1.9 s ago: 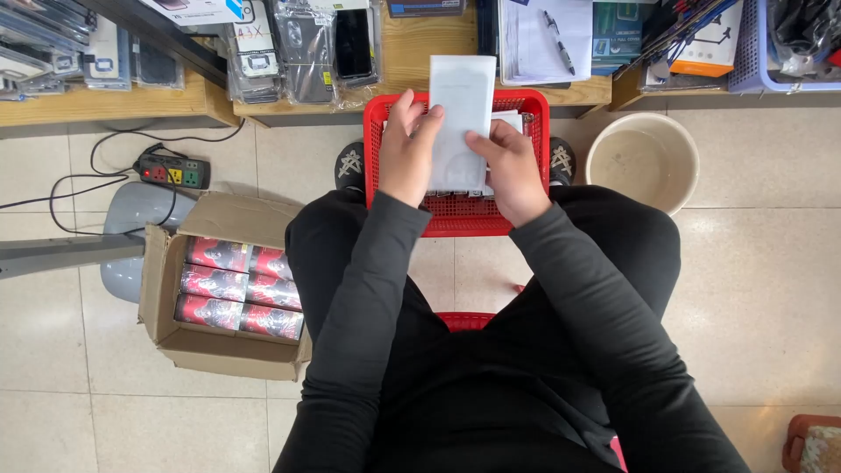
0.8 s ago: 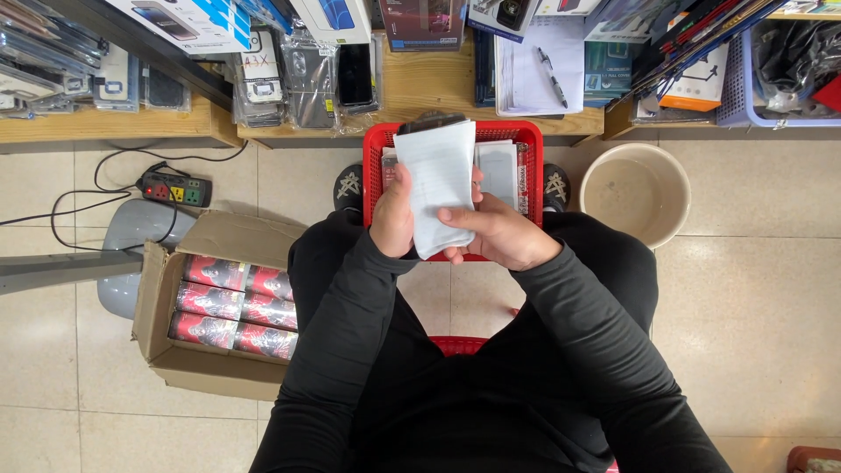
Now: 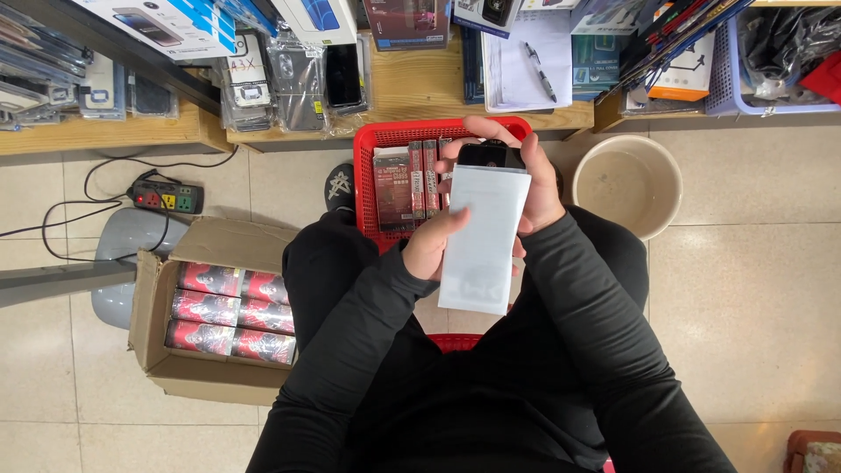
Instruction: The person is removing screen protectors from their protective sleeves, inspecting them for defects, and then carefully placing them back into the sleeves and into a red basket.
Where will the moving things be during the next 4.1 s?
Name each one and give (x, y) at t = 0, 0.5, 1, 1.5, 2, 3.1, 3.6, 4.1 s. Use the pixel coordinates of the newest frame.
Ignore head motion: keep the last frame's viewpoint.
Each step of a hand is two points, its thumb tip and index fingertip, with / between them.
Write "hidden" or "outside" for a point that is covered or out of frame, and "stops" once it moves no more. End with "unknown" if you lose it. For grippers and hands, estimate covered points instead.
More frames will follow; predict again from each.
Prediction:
white protective sleeve: (482, 239) (486, 239) (485, 239) (487, 244) (493, 254) (456, 231) (437, 208) (389, 184)
black glass screen protector with eagle print: (488, 194) (495, 191) (499, 184) (502, 181) (525, 162) (468, 205) (444, 192) (398, 168)
left hand: (466, 220)/(510, 211) (486, 244)/(514, 210) (486, 233)/(517, 214) (481, 229)/(521, 213) (480, 256)/(537, 230) (440, 171)/(501, 190) (414, 174)/(448, 149) (352, 147)/(422, 135)
right hand: (535, 138)/(467, 122) (542, 129)/(481, 128) (551, 126)/(489, 119) (554, 114)/(500, 124) (595, 93)/(536, 98) (508, 120)/(461, 129) (467, 197)/(449, 129) (412, 289)/(384, 240)

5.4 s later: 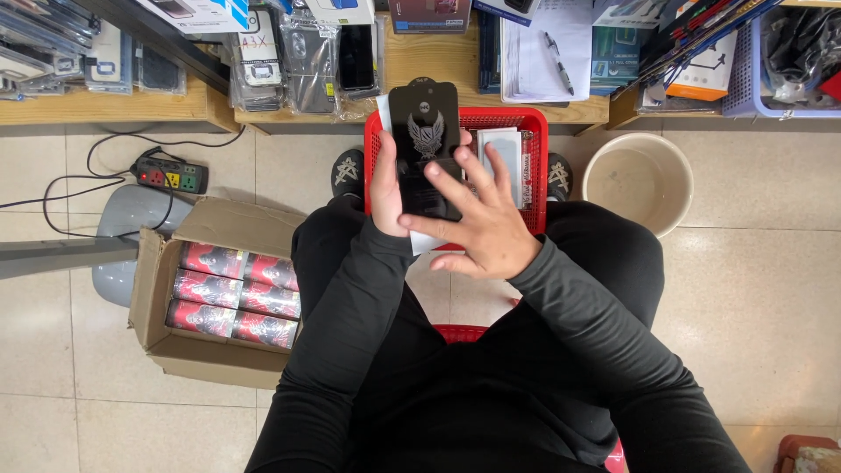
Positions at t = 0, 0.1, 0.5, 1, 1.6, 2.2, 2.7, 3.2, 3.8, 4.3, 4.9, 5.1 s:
white protective sleeve: (415, 176) (431, 183) (464, 205) (425, 180) (457, 202) (463, 208) (459, 202) (464, 207) (454, 194) (423, 170) (396, 159) (411, 163)
black glass screen protector with eagle print: (427, 151) (442, 161) (476, 193) (437, 158) (469, 189) (478, 200) (469, 190) (480, 194) (462, 180) (423, 157) (393, 139) (414, 147)
left hand: (381, 126)/(461, 118) (391, 134)/(443, 127) (446, 166)/(475, 149) (395, 128)/(465, 124) (434, 161)/(475, 151) (461, 172)/(490, 153) (438, 162)/(499, 183) (466, 169)/(501, 153) (428, 144)/(484, 151) (388, 128)/(448, 114) (346, 116)/(400, 92) (355, 111)/(422, 90)
right hand: (429, 272)/(401, 224) (439, 259)/(409, 209) (508, 198)/(489, 128) (429, 283)/(398, 232) (470, 231)/(443, 174) (505, 202)/(499, 128) (516, 187)/(517, 110) (484, 199)/(485, 124) (505, 182)/(500, 110) (472, 225)/(450, 152) (447, 272)/(422, 209) (437, 277)/(408, 222)

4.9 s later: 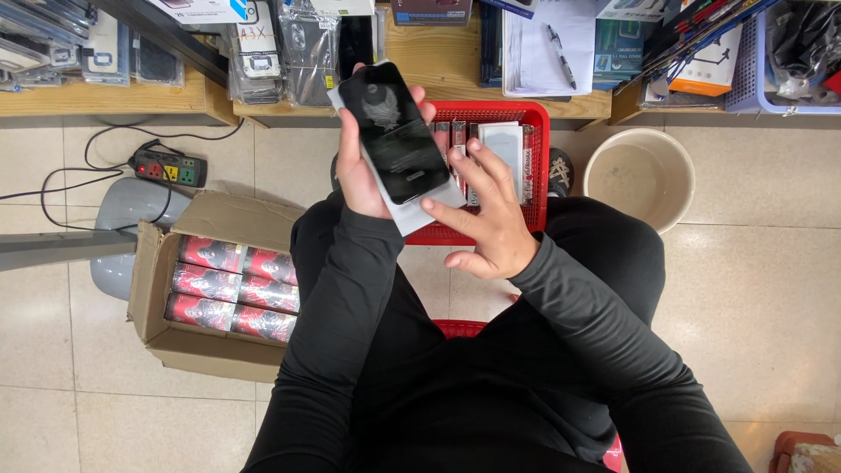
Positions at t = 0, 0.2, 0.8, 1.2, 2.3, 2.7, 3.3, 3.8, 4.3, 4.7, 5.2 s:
white protective sleeve: (396, 152) (411, 157) (393, 151) (398, 152) (453, 204) (456, 181) (438, 167) (447, 167) stops
black glass screen protector with eagle print: (393, 133) (414, 141) (389, 135) (397, 138) (473, 192) (478, 184) (517, 166) (514, 177) stops
left hand: (345, 109)/(400, 84) (354, 103)/(422, 83) (339, 115)/(360, 67) (349, 117)/(365, 71) (487, 185)/(490, 111) (500, 185)/(486, 110) (452, 142)/(435, 91) (469, 155)/(456, 106) (467, 146)/(458, 106) (469, 141)/(465, 109) (467, 140)/(466, 113)
right hand: (447, 268)/(422, 203) (436, 273)/(408, 216) (465, 244)/(446, 180) (452, 258)/(430, 195) (496, 209)/(469, 150) (495, 170)/(507, 101) (560, 118)/(518, 89) (565, 130)/(505, 98) (561, 130)/(502, 100) stops

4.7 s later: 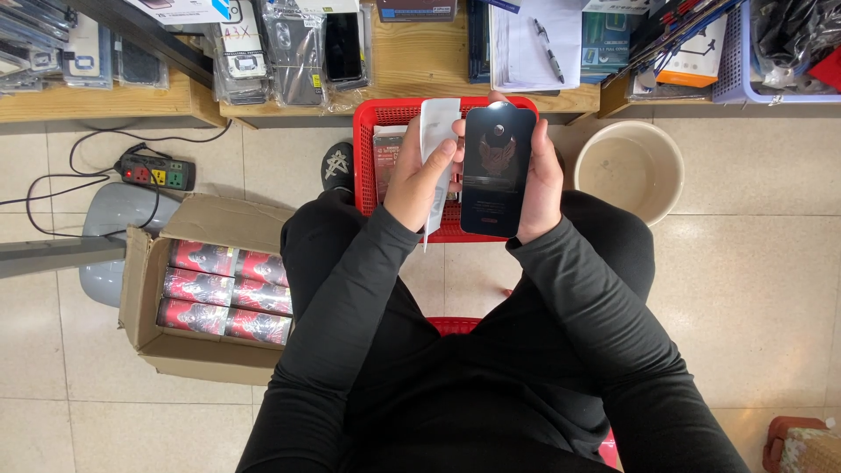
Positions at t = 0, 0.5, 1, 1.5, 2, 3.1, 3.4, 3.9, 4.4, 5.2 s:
white protective sleeve: (439, 167) (439, 166) (439, 166) (439, 166) (440, 166) (461, 158) (442, 178) stops
black glass screen protector with eagle print: (495, 171) (494, 171) (493, 172) (493, 172) (492, 169) (476, 149) (453, 152) (455, 158) stops
left hand: (454, 137)/(450, 105) (452, 137)/(451, 110) (451, 139)/(452, 109) (450, 143)/(451, 113) (449, 139)/(455, 118) (491, 173)/(467, 113) (429, 140)/(475, 123) (417, 136)/(486, 141) (427, 146)/(476, 135) (415, 140)/(475, 135)
right hand: (544, 122)/(487, 94) (542, 126)/(491, 94) (542, 129)/(501, 94) (541, 130)/(501, 94) (536, 121)/(499, 88) (496, 137)/(501, 88) (509, 115)/(505, 102) (512, 135)/(531, 171) (511, 140)/(533, 170) (507, 118)/(510, 150)

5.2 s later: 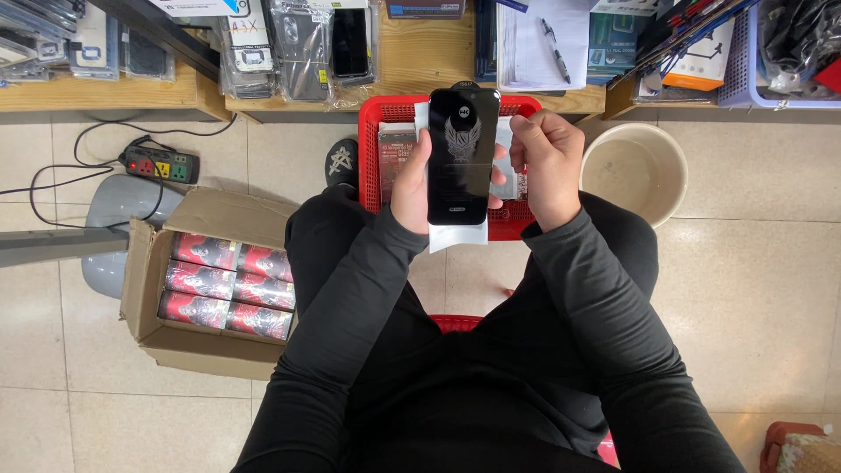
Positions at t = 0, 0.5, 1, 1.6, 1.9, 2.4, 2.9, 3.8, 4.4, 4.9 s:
white protective sleeve: (453, 176) (449, 176) (453, 181) (481, 215) (487, 209) (480, 197) (466, 185) (483, 220) (484, 229) (502, 227)
black glass screen protector with eagle print: (461, 155) (457, 155) (466, 163) (503, 202) (504, 195) (511, 188) (543, 173) (576, 142) (564, 153) (537, 150)
left hand: (425, 134)/(484, 131) (419, 128)/(488, 137) (427, 139)/(493, 146) (472, 170)/(533, 187) (494, 185)/(501, 150) (485, 160)/(498, 165) (474, 158)/(483, 172) (503, 196)/(502, 200) (507, 212)/(505, 215) (510, 197)/(519, 188)
right hand: (516, 115)/(518, 147) (512, 117)/(509, 143) (502, 134)/(492, 153) (562, 187)/(508, 118) (577, 158)/(510, 118) (583, 141)/(518, 112) (616, 141)/(548, 98) (674, 78)/(597, 63) (650, 85)/(576, 72) (610, 91)/(549, 82)

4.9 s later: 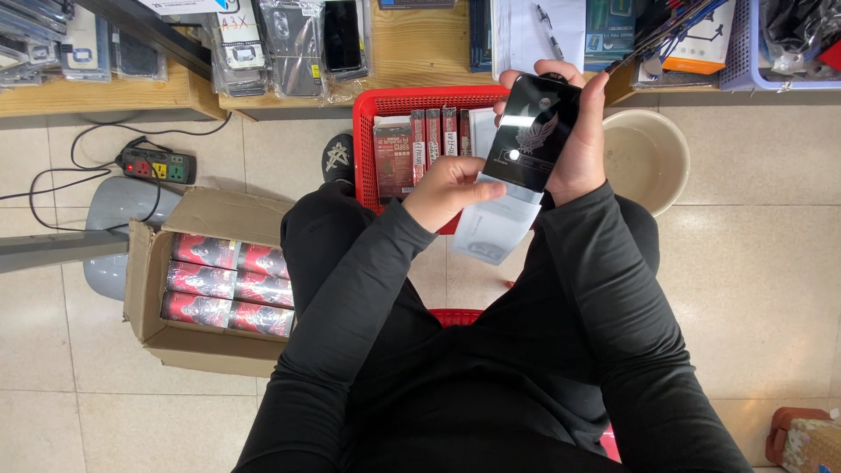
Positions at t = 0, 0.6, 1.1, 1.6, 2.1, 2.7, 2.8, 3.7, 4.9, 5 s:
white protective sleeve: (497, 221) (491, 211) (473, 192) (454, 173) (462, 168) (458, 166) (449, 156) (467, 156) (427, 158) (425, 154)
black glass screen protector with eagle print: (530, 141) (533, 135) (477, 167) hidden hidden hidden hidden hidden hidden hidden
left hand: (504, 189)/(513, 180) (483, 162)/(483, 162) (455, 137)/(454, 135) (437, 124)/(433, 121) (478, 147)/(467, 141) (468, 138)/(457, 131) (457, 126)/(447, 124) (456, 128)/(460, 118) (424, 144)/(413, 140) (423, 153)/(402, 127)
right hand: (602, 78)/(540, 70) (609, 72)/(549, 63) (506, 108)/(477, 103) (462, 144)/(462, 113) (477, 131)/(476, 109) (474, 137)/(483, 88) (458, 148)/(456, 132) (474, 122)/(468, 153) (481, 164)/(511, 144) (488, 167)/(515, 147)

